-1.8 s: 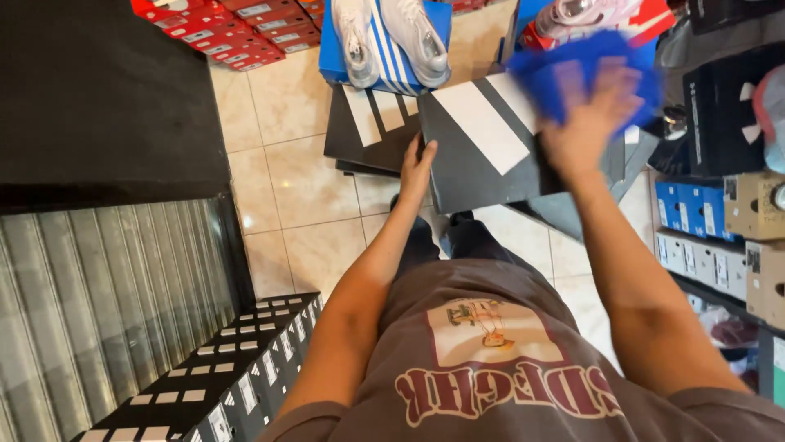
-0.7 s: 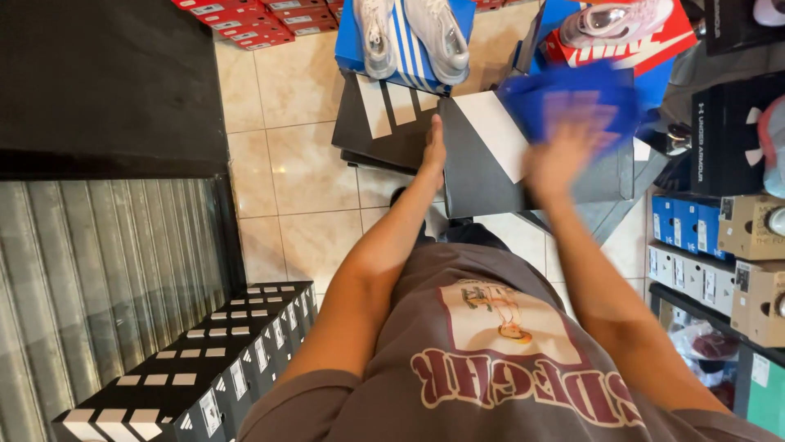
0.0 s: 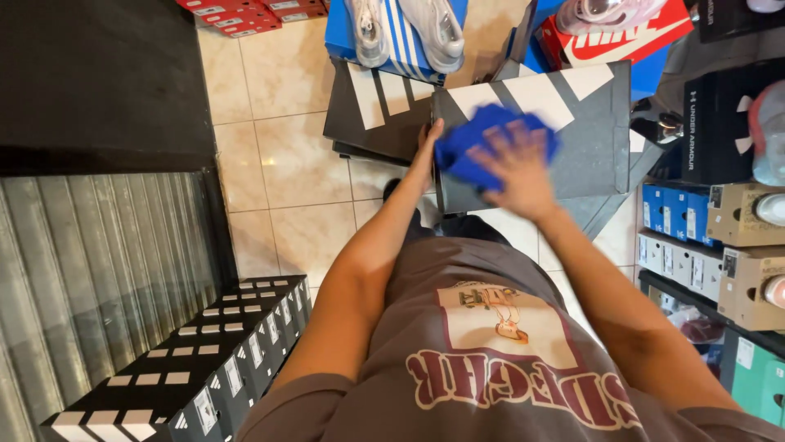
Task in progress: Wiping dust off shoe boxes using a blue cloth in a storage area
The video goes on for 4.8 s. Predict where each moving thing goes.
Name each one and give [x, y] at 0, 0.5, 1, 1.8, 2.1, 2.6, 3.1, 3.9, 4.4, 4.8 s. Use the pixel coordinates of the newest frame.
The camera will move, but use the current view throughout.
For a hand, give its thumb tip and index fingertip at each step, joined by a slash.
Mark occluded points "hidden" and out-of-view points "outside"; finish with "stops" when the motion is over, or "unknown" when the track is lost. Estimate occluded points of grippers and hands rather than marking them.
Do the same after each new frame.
blue cloth: [493, 145] [670, 141] [594, 157] [515, 102] [639, 84] [690, 98] [644, 212] [617, 136] stops
black shoe box with white stripes: [534, 138] [568, 131] [591, 164] [613, 182] [571, 151] [614, 168] [593, 166] [573, 174] [549, 169] [493, 176]
left hand: [442, 117]/[427, 123] [486, 151]/[436, 81] [463, 204]/[511, 218] [476, 209]/[528, 241] [462, 212]/[494, 203] [455, 157]/[438, 119] [444, 145]/[443, 141] [452, 145]/[440, 146] [444, 152]/[431, 147] [436, 187]/[410, 160]
right hand: [477, 194]/[471, 146] [665, 144]/[649, 131] [614, 190]/[606, 147] [519, 138]/[529, 96] [657, 80]/[645, 88] [717, 97]/[714, 109] [640, 182]/[636, 173] [561, 154]/[599, 112] [578, 163]/[609, 131] [587, 163]/[595, 159]

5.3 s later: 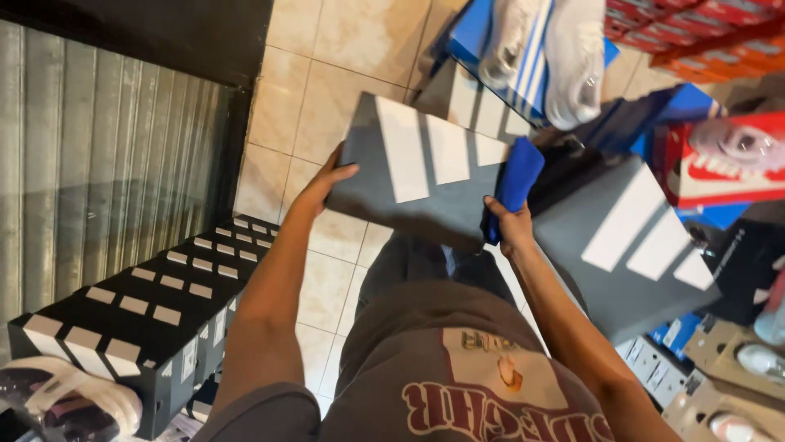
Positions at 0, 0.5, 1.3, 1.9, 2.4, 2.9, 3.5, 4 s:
blue cloth: [515, 180] [546, 167] [453, 166] [467, 240] [467, 225] [340, 206] [318, 282] [318, 269]
black shoe box with white stripes: [427, 169] [472, 125] [464, 112] stops
dark purple sneaker in plastic wrap: [67, 403] [67, 403] [67, 403] [67, 403] [42, 364] [32, 411] [273, 257] [270, 268]
left hand: [366, 161]/[346, 137] [433, 114]/[417, 101] [393, 190]/[403, 192] [458, 249]/[454, 224] [221, 238]/[179, 284] [301, 284]/[241, 269] [318, 258]/[353, 256] [333, 267]/[335, 249]
right hand: [483, 198]/[501, 193] [520, 177]/[555, 176] [479, 163]/[465, 161] [502, 213]/[475, 219] [477, 220]/[472, 201] [359, 258]/[341, 206] [358, 333]/[321, 299] [339, 324]/[311, 280]

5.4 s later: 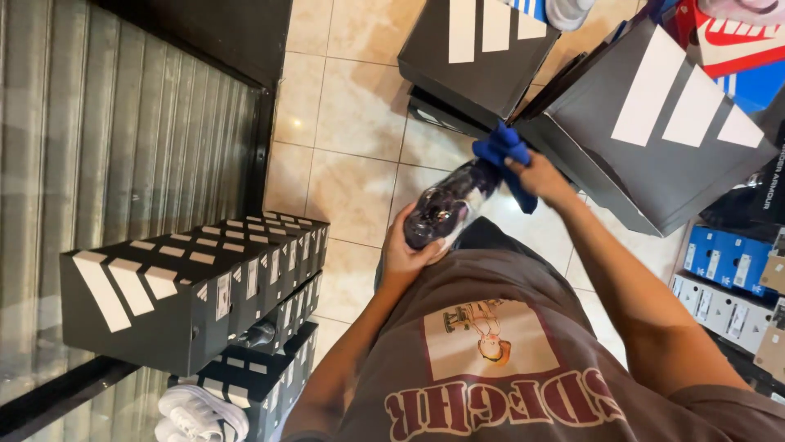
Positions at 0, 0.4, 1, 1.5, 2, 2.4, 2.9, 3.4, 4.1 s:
blue cloth: [508, 160] [509, 126] [532, 167] [526, 175] [545, 143] [482, 161] [529, 216] [562, 149] [539, 175]
black shoe box with white stripes: [478, 49] [478, 49] [545, 96] [526, 104] [516, 83] stops
dark purple sneaker in plastic wrap: [454, 204] [444, 182] [430, 173] [444, 170] [458, 167] [480, 185] [519, 226] [499, 194] [502, 159]
left hand: [442, 244]/[414, 203] [427, 221]/[397, 191] [422, 196]/[393, 166] [433, 191]/[407, 159] [436, 197]/[416, 160] [446, 207]/[442, 163] [482, 234]/[487, 190] [457, 181]/[463, 191] [450, 160]/[456, 179]
right hand: [503, 163]/[508, 160] [511, 115]/[516, 107] [540, 155]/[557, 156] [537, 165]/[558, 171] [515, 163]/[526, 128] [494, 191]/[485, 173] [515, 209]/[517, 228] [520, 171]/[527, 146] [545, 174]/[536, 181]

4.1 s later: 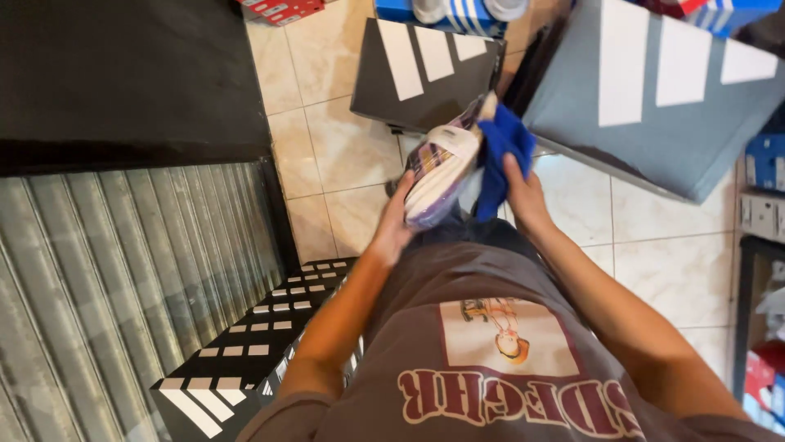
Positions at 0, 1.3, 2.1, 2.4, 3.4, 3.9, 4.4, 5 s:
blue cloth: [503, 155] [524, 167] [363, 289] [336, 370] [313, 371] [275, 321] [265, 308] [353, 376]
dark purple sneaker in plastic wrap: [444, 166] [401, 368] [401, 368] [401, 368] hidden hidden hidden hidden
black shoe box with white stripes: [206, 411] [206, 411] [206, 411] [206, 411] outside [253, 434] [250, 427] outside
left hand: [411, 173]/[427, 185] [499, 165]/[488, 159] [339, 387]/[335, 399] [353, 394]/[339, 393] [351, 401]/[349, 386] [356, 394]/[363, 375] [351, 391]/[370, 379] [349, 403]/[368, 390]
right hand: [506, 154]/[503, 160] [547, 146]/[531, 153] [372, 305]/[375, 290] [367, 378]/[343, 390] [347, 374]/[315, 382] [303, 334]/[274, 334] [282, 321]/[263, 312] [380, 360]/[351, 393]

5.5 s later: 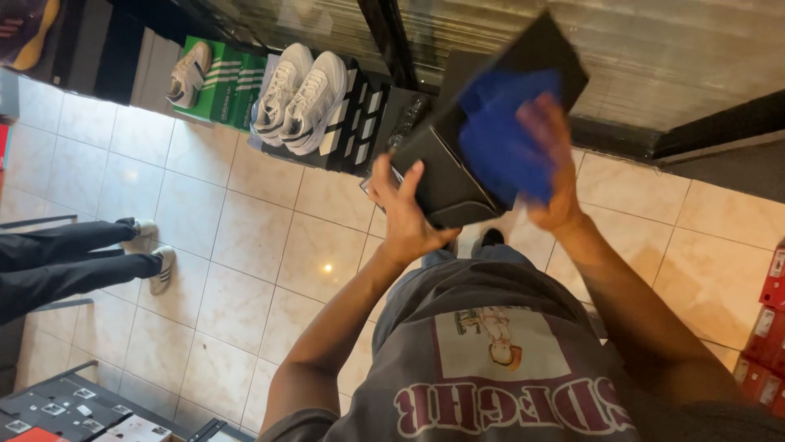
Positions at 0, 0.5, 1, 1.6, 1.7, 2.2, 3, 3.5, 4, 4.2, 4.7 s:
blue cloth: [509, 133] [437, 207] [393, 155] [383, 165] [436, 107] [441, 98] [490, 125] [553, 56] [427, 173] [489, 81] [514, 67]
black shoe box with white stripes: [478, 129] [487, 150] [494, 157] [491, 150] [480, 160] [480, 151] [495, 167] [482, 147] [464, 163] [479, 141] [449, 130]
left hand: [466, 225]/[422, 164] [441, 252]/[415, 199] [404, 216]/[445, 233] [428, 233]/[430, 230] [427, 238]/[428, 231] [425, 235]/[433, 229] [433, 234]/[442, 233] [442, 239]/[390, 188] [400, 187]/[387, 188] [408, 180]/[399, 184] [392, 182]/[380, 187]
right hand: [539, 217]/[520, 117] [468, 259]/[422, 227] [408, 199]/[388, 167] [403, 187]/[385, 153] [439, 138]/[435, 97] [441, 130]/[441, 97] [475, 157]/[489, 129] [587, 14]/[591, 8] [441, 217]/[410, 185] [470, 127]/[471, 78] [508, 101]/[512, 58]

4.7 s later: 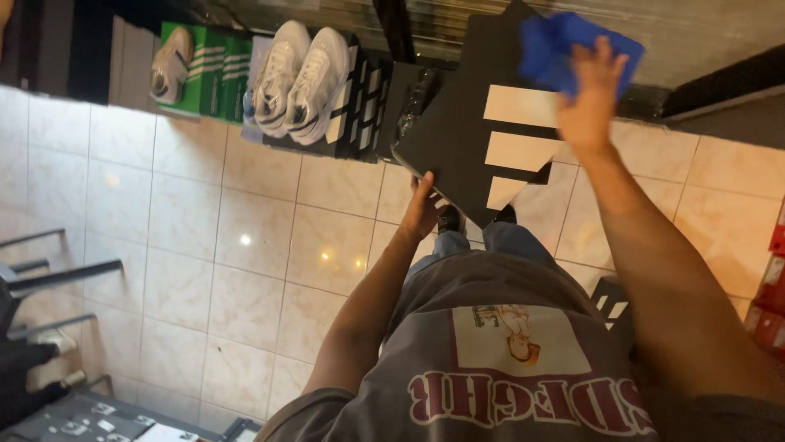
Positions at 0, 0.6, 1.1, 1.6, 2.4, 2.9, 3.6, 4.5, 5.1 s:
blue cloth: [577, 55] [545, 227] [569, 276] [576, 241] [547, 249] [475, 183] [454, 208] [525, 162] [524, 230]
black shoe box with white stripes: [497, 117] [522, 113] [599, 172] [592, 177] [496, 334] stops
black shoe box with white stripes: [481, 43] [481, 43] [481, 43] [481, 43] [481, 43] [481, 43] [454, 190] [432, 186] [459, 205]
left hand: [431, 165]/[416, 168] [435, 177]/[437, 158] [495, 208]/[483, 201] [423, 242]/[421, 233] [423, 234]/[421, 222] [434, 183]/[419, 164] [447, 249]/[438, 224] [437, 223]/[421, 205] [443, 196]/[414, 176]
right hand: [563, 93]/[576, 45] [542, 172]/[536, 164] [585, 225]/[582, 218] [569, 211]/[602, 206] [550, 243]/[552, 251] [458, 221]/[457, 188] [445, 242]/[438, 212] [498, 186]/[536, 163] [502, 227]/[518, 228]

